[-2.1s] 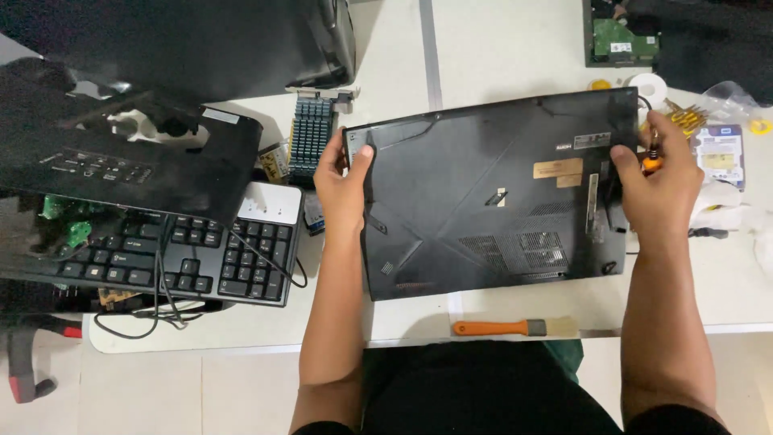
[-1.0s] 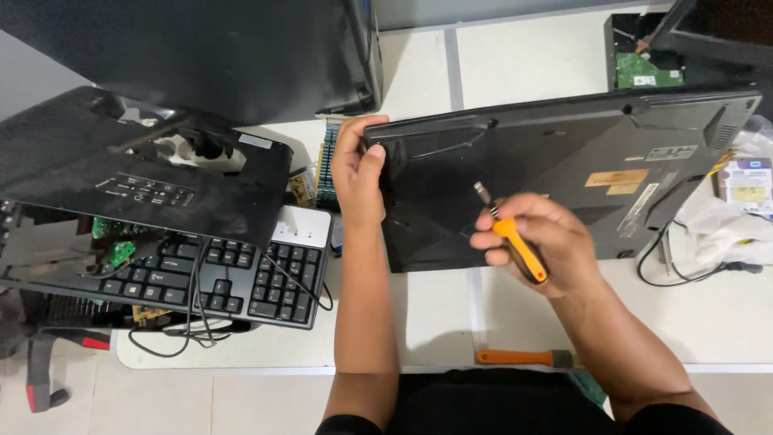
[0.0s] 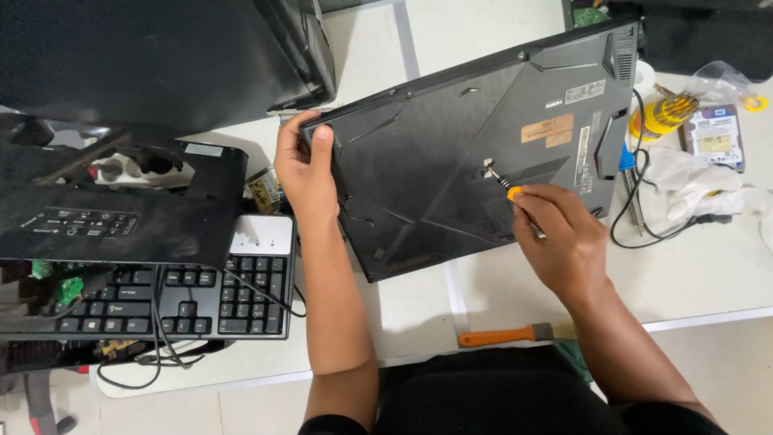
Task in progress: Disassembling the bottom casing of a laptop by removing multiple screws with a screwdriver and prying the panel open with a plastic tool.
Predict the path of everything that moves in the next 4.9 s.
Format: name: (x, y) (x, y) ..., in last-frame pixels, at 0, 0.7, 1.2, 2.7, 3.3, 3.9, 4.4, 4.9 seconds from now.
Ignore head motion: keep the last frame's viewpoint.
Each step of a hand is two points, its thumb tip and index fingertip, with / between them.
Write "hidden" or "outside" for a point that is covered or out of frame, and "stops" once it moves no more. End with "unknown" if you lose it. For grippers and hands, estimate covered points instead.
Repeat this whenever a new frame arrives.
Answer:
left hand: (319, 127)/(310, 114) (322, 127)/(310, 113) (317, 128)/(312, 116) (327, 151)/(315, 146) (329, 155)/(320, 152) (328, 153)/(320, 149) (326, 152)/(316, 137) (326, 150)/(316, 142)
right hand: (522, 202)/(519, 200) (516, 196)/(507, 198) (507, 200)/(507, 210) (524, 196)/(524, 188) (527, 201)/(525, 192) (529, 202)/(516, 189) (531, 200)/(534, 185) (526, 195)/(522, 188)

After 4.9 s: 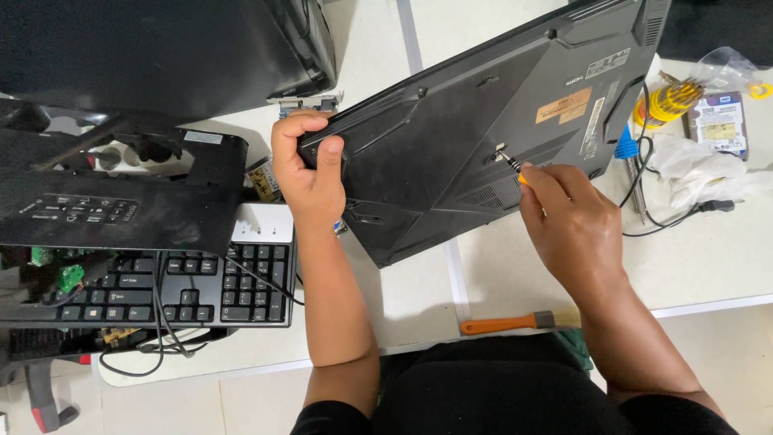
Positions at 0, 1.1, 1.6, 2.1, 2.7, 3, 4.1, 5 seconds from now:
black laptop: (487, 135) (490, 134) (491, 135) (494, 135) (493, 135) (482, 139) (482, 161) (482, 159)
orange and black screwdriver: (523, 179) (523, 181) (525, 190) (532, 193) (536, 197) (564, 181) (506, 127) (504, 100)
left hand: (329, 134)/(319, 126) (336, 137)/(326, 133) (337, 137)/(330, 134) (338, 144)/(332, 138) (338, 139)/(331, 133) (339, 134)/(325, 126) (414, 245)/(380, 219) (484, 179)/(455, 130)
right hand: (530, 181)/(526, 174) (534, 192)/(526, 199) (526, 194)/(521, 206) (515, 195)/(534, 198) (532, 214)/(530, 195) (548, 184)/(565, 181) (504, 138)/(513, 115) (516, 91)/(529, 86)

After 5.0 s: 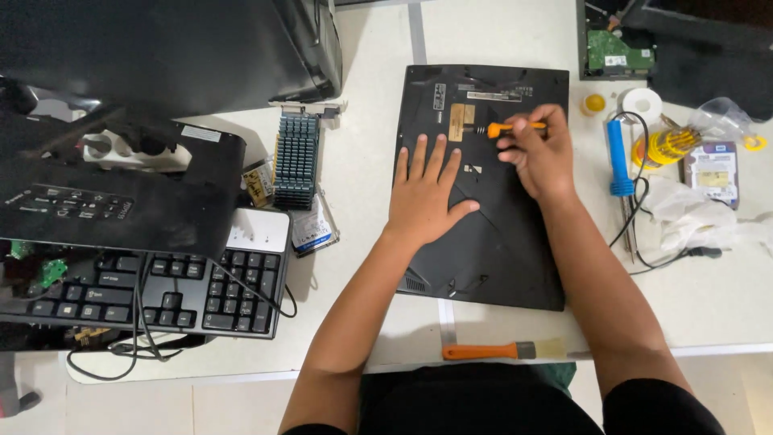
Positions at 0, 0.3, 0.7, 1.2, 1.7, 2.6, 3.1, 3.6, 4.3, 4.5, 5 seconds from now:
orange and black screwdriver: (507, 128) (511, 127) (500, 147) (496, 150) (490, 157) (477, 156) (486, 153) (477, 152) (481, 154) stops
right hand: (520, 121)/(533, 117) (522, 128)/(534, 110) (498, 155)/(516, 116) (487, 158)/(504, 118) (489, 164)/(493, 123) (471, 167)/(475, 142) (469, 164)/(484, 131) (463, 165)/(470, 132) (473, 164)/(482, 133) (477, 158)/(480, 134) (474, 163)/(483, 142)

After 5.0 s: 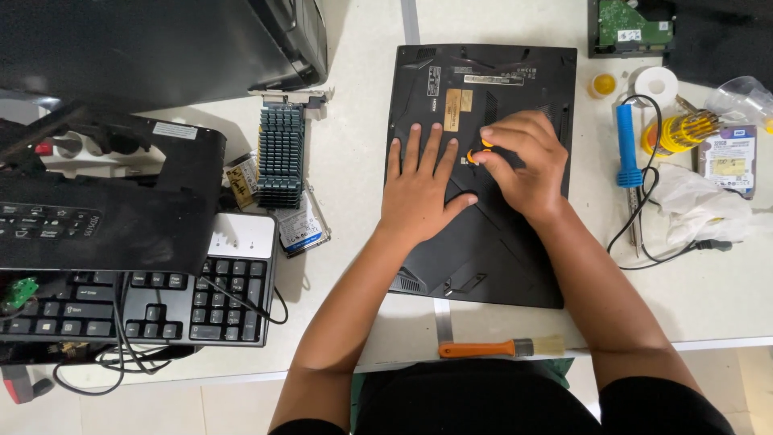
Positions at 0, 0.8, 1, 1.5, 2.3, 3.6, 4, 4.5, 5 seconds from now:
orange and black screwdriver: (479, 150) (481, 147) (481, 156) (488, 145) (497, 149) (500, 130) (497, 136) (497, 136) (505, 133)
left hand: (478, 199)/(454, 141) (478, 199)/(454, 142) (478, 199)/(454, 142) (477, 200)/(453, 142) (477, 200)/(452, 149) (477, 200)/(461, 163) stops
right hand: (471, 157)/(481, 134) (486, 149)/(487, 121) (484, 158)/(479, 139) (508, 147)/(494, 129) (486, 151)/(511, 128) (500, 133)/(531, 103) (492, 137)/(523, 108) (492, 138)/(520, 113) (498, 134)/(533, 112)

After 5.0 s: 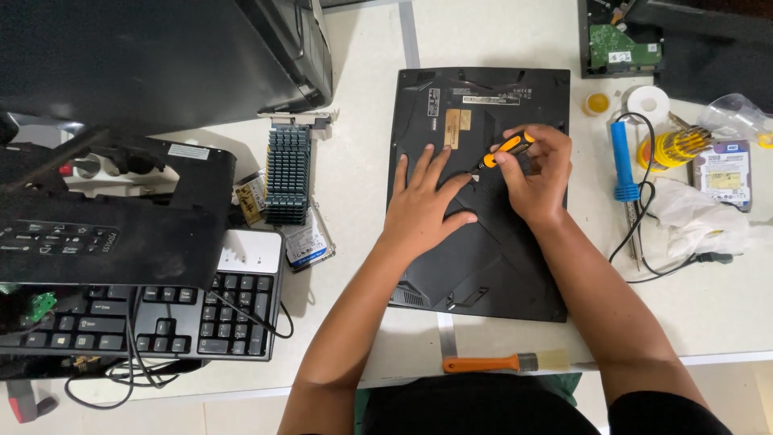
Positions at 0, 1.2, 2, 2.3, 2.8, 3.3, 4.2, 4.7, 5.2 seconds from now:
left hand: (477, 218)/(466, 179) (476, 218)/(466, 176) (470, 222)/(470, 174) (470, 214)/(462, 164) (472, 208)/(458, 159) (453, 179)/(453, 176) (344, 151)/(345, 131) (345, 154)/(344, 127) (375, 148)/(373, 137)
right hand: (497, 152)/(529, 131) (495, 150)/(527, 126) (504, 141)/(537, 113) (506, 139)/(541, 114) (513, 138)/(551, 115) (506, 150)/(542, 120) (507, 142)/(545, 114) (513, 138)/(545, 122) (513, 137)/(545, 120)

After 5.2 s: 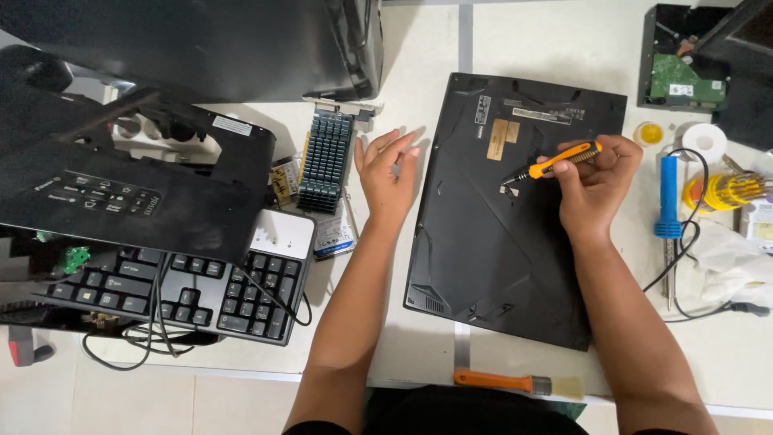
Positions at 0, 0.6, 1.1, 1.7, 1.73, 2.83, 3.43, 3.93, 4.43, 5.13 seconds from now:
black laptop: (512, 208) (512, 208) (512, 208) (512, 208) (512, 208) (512, 208) (512, 208) (512, 208) (518, 220) (503, 231)
orange and black screwdriver: (553, 163) (561, 159) (532, 164) (464, 136) (465, 138) (606, 408) (624, 387) (638, 371) (617, 240) (620, 244)
left hand: (415, 149)/(415, 138) (438, 160)/(428, 142) (441, 177)/(431, 158) (449, 179)/(430, 151) (449, 179)/(431, 151) (455, 172)/(438, 150) (455, 170)/(440, 148) (448, 171)/(436, 151) (458, 195)/(451, 172) (481, 243)/(480, 209)
right hand: (562, 158)/(600, 145) (571, 160)/(606, 134) (543, 163)/(569, 135) (471, 142)/(487, 102) (470, 143)/(484, 104) (538, 352)/(590, 320) unknown

